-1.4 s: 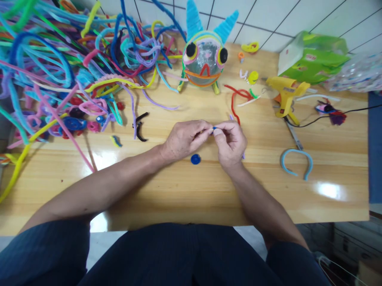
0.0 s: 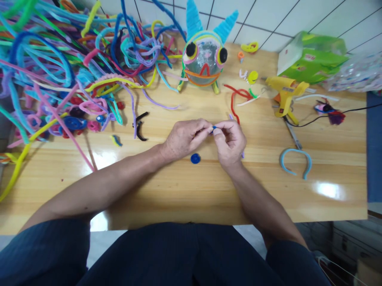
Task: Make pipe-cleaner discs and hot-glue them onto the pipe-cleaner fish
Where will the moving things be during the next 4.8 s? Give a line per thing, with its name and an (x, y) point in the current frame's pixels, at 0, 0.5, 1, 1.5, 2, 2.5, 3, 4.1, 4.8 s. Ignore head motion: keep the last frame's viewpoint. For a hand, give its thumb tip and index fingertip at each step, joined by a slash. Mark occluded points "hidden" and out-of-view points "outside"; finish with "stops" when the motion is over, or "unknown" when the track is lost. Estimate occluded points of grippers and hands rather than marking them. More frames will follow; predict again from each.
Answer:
left hand: (211, 130)/(210, 133) (212, 130)/(211, 133) (211, 131)/(211, 135) (211, 131)/(211, 135) (211, 129)/(210, 134) (210, 129)/(210, 134) (209, 127)/(207, 133) (210, 128)/(208, 134) (210, 122)/(208, 123)

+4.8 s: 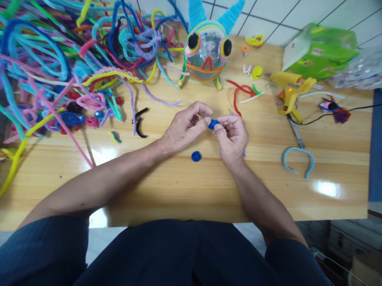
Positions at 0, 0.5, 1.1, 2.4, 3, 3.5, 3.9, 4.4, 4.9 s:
blue pipe-cleaner disc: (213, 124) (211, 123) (213, 123) (214, 122) (214, 122) (212, 116) (189, 86) (195, 89) (204, 104)
yellow hot glue gun: (292, 87) (292, 87) (292, 87) (292, 87) (292, 87) (292, 87) (292, 87) (292, 87) (310, 78)
left hand: (212, 119)/(210, 120) (210, 118)/(203, 123) (211, 118)/(206, 123) (210, 123)/(207, 128) (214, 125)/(209, 129) (211, 118)/(204, 122) (188, 89)/(186, 95) (198, 92)/(191, 97) (207, 105)/(199, 108)
right hand: (215, 124)/(216, 121) (222, 123)/(220, 118) (215, 121)/(212, 125) (218, 120)/(215, 123) (217, 122)/(214, 122) (223, 121)/(221, 117) (258, 112)/(251, 114) (287, 103)/(299, 99) (299, 94)/(304, 91)

